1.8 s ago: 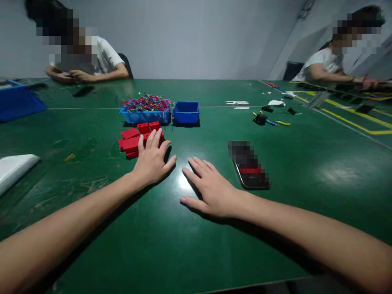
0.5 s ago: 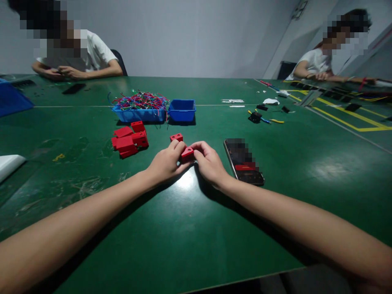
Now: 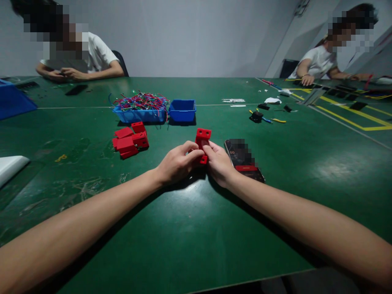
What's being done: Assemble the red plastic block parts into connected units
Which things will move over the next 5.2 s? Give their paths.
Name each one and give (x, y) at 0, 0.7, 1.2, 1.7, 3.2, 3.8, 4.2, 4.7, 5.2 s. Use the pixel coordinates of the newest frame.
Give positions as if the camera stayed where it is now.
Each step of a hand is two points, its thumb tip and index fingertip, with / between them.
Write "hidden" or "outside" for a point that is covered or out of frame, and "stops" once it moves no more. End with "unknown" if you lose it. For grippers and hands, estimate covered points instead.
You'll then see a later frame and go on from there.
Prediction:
red U-shaped plastic base: (203, 145) (197, 151) (199, 151) (199, 152) (200, 152) (199, 153) (199, 153) (199, 153) (195, 156)
left hand: (196, 160)/(204, 155) (195, 150)/(191, 153) (195, 149)/(193, 154) (194, 148)/(192, 155) (194, 148)/(191, 155) (194, 148)/(191, 156) (194, 148)/(191, 155) (196, 150)/(193, 155) (195, 150)/(197, 139)
right hand: (199, 144)/(196, 142) (195, 146)/(191, 147) (197, 146)/(192, 147) (197, 145)/(193, 146) (198, 146)/(193, 147) (197, 146)/(193, 146) (197, 146)/(193, 147) (197, 146)/(194, 147) (195, 148)/(188, 149)

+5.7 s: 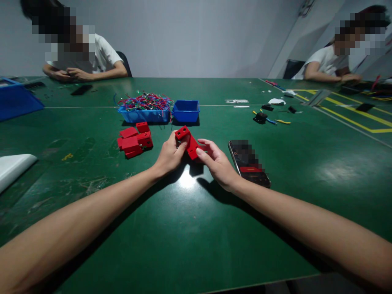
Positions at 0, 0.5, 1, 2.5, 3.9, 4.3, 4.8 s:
red U-shaped plastic base: (189, 143) (197, 141) (198, 144) (200, 141) (198, 139) (196, 145) (190, 136)
left hand: (188, 140)/(187, 135) (195, 140)/(192, 133) (193, 143)/(191, 128) (199, 151)/(193, 128) (196, 146)/(191, 131) (198, 154)/(190, 139) (184, 131)/(184, 137)
right hand: (196, 150)/(197, 141) (211, 140)/(203, 144) (192, 160)/(200, 143) (215, 137)/(210, 140) (212, 135)/(201, 147) (210, 137)/(196, 147) (197, 149)/(197, 145)

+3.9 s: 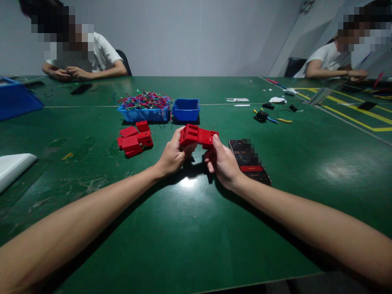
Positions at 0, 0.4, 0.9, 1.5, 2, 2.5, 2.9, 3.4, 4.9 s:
red U-shaped plastic base: (199, 137) (197, 143) (190, 135) (196, 139) (195, 135) (191, 138) (196, 138) (191, 145) (200, 137)
left hand: (197, 144)/(192, 130) (199, 153)/(191, 138) (185, 130)/(184, 135) (192, 137)/(190, 126) (193, 138)/(191, 131) (200, 146)/(195, 148) (200, 146)/(198, 139) (202, 161)/(203, 150) (197, 146)/(191, 131)
right hand: (213, 133)/(202, 146) (211, 135)/(197, 146) (198, 148)/(198, 144) (212, 137)/(209, 145) (213, 136)/(211, 140) (200, 159)/(202, 135) (198, 159)/(206, 128) (196, 168)/(193, 133) (205, 142)/(208, 133)

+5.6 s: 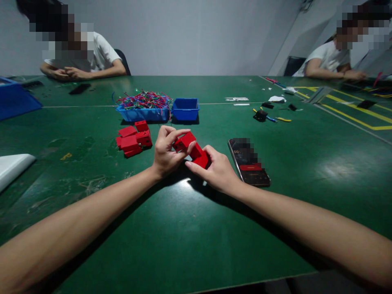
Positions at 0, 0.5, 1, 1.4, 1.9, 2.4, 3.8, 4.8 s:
red U-shaped plastic base: (192, 149) (194, 146) (198, 153) (202, 153) (202, 153) (201, 153) (208, 145) (204, 149)
left hand: (194, 143)/(190, 131) (193, 143)/(193, 129) (201, 147)/(197, 153) (198, 148)/(196, 156) (196, 148)/(192, 158) (196, 148)/(192, 158) (194, 148)/(189, 158) (193, 156)/(189, 144)
right hand: (187, 164)/(200, 161) (191, 152)/(199, 164) (200, 147)/(197, 153) (202, 144)/(196, 154) (202, 144)/(198, 155) (202, 146)/(199, 156) (211, 144)/(207, 145) (205, 143)/(200, 144)

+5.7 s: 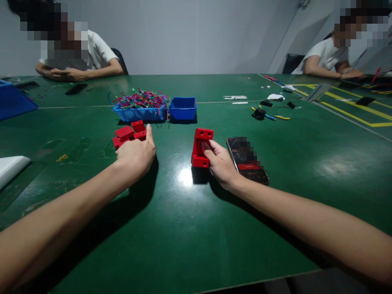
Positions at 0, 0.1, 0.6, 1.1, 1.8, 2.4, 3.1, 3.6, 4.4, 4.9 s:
red U-shaped plastic base: (201, 148) (201, 148) (200, 148) (192, 150) (187, 154) (189, 153) (181, 148) stops
flat red plastic insert block: (126, 142) (127, 142) (158, 146) (176, 144) (175, 152) (183, 147) (191, 143) (193, 147) (197, 142) (199, 147)
left hand: (144, 149)/(147, 126) (145, 149)/(147, 128) (167, 155)/(180, 144) (179, 153)/(180, 139) (181, 159)/(180, 131) (183, 177)/(185, 132) (187, 166)/(179, 131) (184, 169)/(180, 132) stops
right hand: (201, 144)/(197, 147) (201, 144)/(197, 146) (199, 145)/(196, 148) (191, 144)/(186, 145) (186, 148)/(179, 145) (187, 146)/(184, 147) (194, 147)/(201, 142) (199, 141)/(204, 138) (197, 145)/(201, 141) (198, 153)/(200, 143)

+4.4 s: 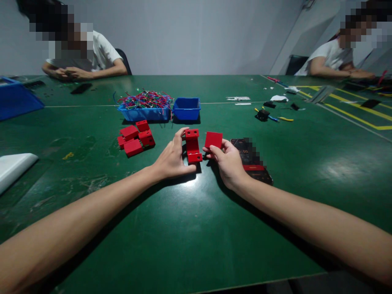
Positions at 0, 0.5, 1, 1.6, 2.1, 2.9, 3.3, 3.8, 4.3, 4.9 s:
right hand: (208, 144)/(212, 140) (210, 152)/(212, 142) (215, 151)/(216, 142) (207, 143)/(218, 136) (204, 146)/(212, 140) (206, 141)/(209, 134) (206, 140)/(206, 136) (204, 145)/(210, 134) (202, 150)/(215, 134) (205, 145)/(214, 135)

